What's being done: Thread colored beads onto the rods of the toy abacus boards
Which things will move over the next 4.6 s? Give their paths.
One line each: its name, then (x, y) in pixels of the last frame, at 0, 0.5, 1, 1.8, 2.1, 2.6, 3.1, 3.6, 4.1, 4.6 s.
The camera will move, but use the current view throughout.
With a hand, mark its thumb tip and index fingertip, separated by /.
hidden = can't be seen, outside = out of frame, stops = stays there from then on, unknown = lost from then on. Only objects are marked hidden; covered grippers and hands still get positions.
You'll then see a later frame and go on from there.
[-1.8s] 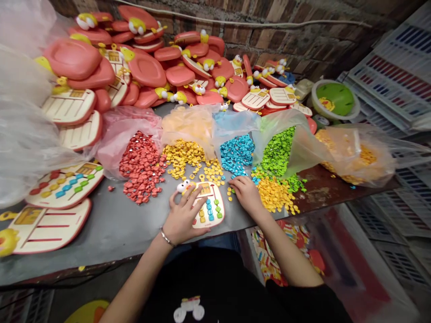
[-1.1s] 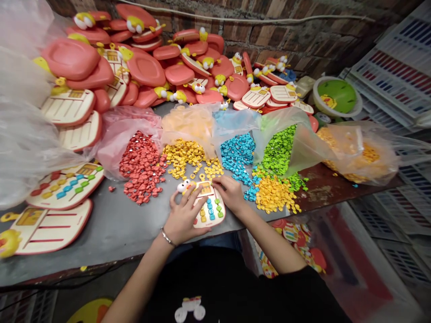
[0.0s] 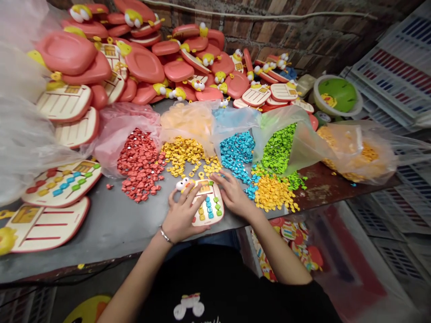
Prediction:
right hand: (224, 190)/(213, 177) (232, 186)/(228, 185) (238, 202)/(231, 201) (231, 197)/(227, 199) (213, 182)/(212, 186) (213, 183)/(212, 182) (214, 183)/(215, 183) (213, 186)/(213, 180) (213, 183)/(212, 179) (214, 182)/(212, 179)

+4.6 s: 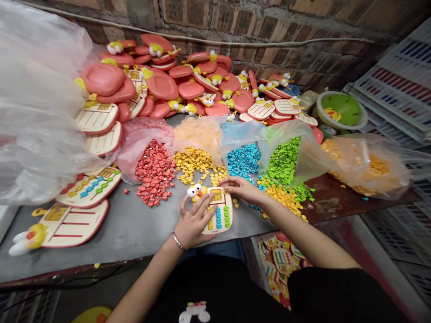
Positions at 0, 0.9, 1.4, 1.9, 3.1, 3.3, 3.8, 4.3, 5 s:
cream and red rabbit abacus board: (214, 210) (222, 217) hidden hidden hidden hidden hidden hidden hidden
cream and red rabbit abacus board: (218, 109) (218, 109) (218, 109) (218, 109) (250, 116) (233, 192) (208, 210) stops
left hand: (218, 233)/(218, 206) (216, 239)/(222, 218) (211, 221)/(215, 206) (202, 215)/(205, 203) (184, 206)/(188, 197) (182, 206)/(185, 197) (202, 232)/(193, 204) (203, 238)/(195, 203) (204, 237)/(195, 202)
right hand: (222, 189)/(219, 187) (240, 205)/(227, 200) unknown

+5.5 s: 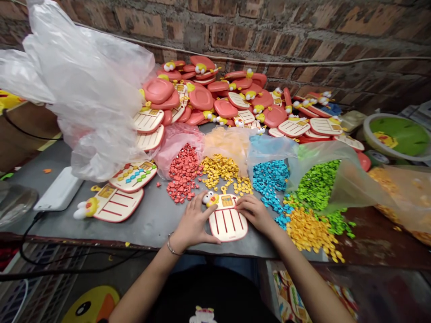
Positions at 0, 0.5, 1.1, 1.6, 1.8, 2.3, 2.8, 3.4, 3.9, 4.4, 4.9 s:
left hand: (221, 243)/(218, 207) (220, 247)/(217, 199) (221, 247)/(218, 205) (221, 243)/(219, 205) (221, 243)/(219, 205) (221, 246)/(217, 198) stops
right hand: (237, 207)/(235, 210) (215, 216)/(213, 208) (196, 178)/(194, 179) (236, 198)/(234, 201) (237, 204)/(235, 208) (216, 223)/(211, 215) (197, 184)/(195, 187) (237, 198)/(234, 201) (216, 215)/(214, 210) (196, 186)/(195, 187) (239, 198)/(237, 199)

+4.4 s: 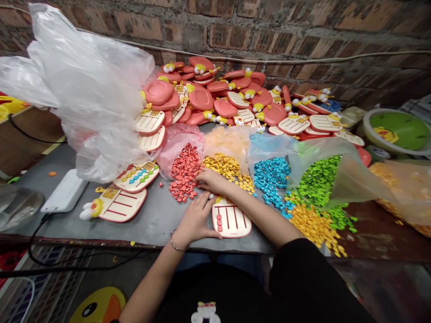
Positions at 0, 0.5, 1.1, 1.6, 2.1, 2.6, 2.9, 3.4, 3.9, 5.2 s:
left hand: (223, 238)/(217, 197) (225, 238)/(220, 195) (225, 240)/(221, 197) (225, 241)/(222, 198) (226, 244)/(224, 201) (227, 243)/(226, 201) (227, 242)/(226, 200) (227, 242)/(225, 201) (227, 242)/(224, 203) (226, 242)/(223, 206)
right hand: (199, 185)/(197, 186) (241, 196)/(239, 196) (227, 208)/(226, 203) (217, 186)/(215, 190) (243, 198)/(242, 198) (235, 210)/(232, 204) (232, 213)/(229, 208) (232, 183)/(229, 184) (244, 206)/(241, 209) (241, 199)/(237, 200)

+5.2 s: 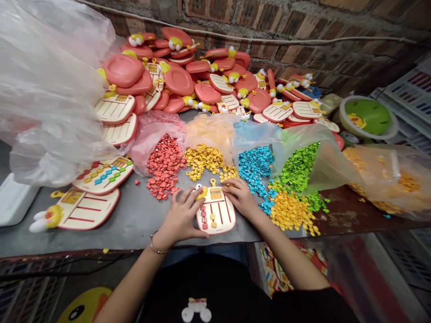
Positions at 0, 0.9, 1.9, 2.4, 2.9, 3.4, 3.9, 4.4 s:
left hand: (211, 237)/(206, 201) (210, 236)/(206, 200) (208, 233)/(212, 204) (208, 234)/(210, 201) (208, 233)/(211, 202) (212, 231)/(214, 196) (212, 229)/(214, 197) (212, 227)/(213, 197)
right hand: (225, 193)/(221, 193) (213, 205)/(211, 201) (223, 194)/(220, 196) (225, 202)/(220, 203) (231, 189)/(227, 187) (229, 188)/(223, 188) (226, 195)/(220, 197) (219, 196)/(214, 198)

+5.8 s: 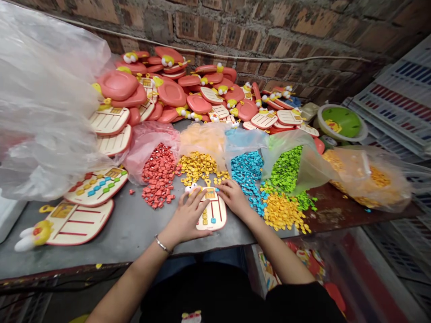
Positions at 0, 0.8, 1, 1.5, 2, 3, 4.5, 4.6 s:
right hand: (217, 191)/(213, 187) (216, 209)/(213, 200) (239, 191)/(235, 188) (228, 188)/(225, 187) (218, 194)/(213, 193) (228, 188)/(224, 189) (278, 177)/(274, 176) (278, 175)/(274, 175)

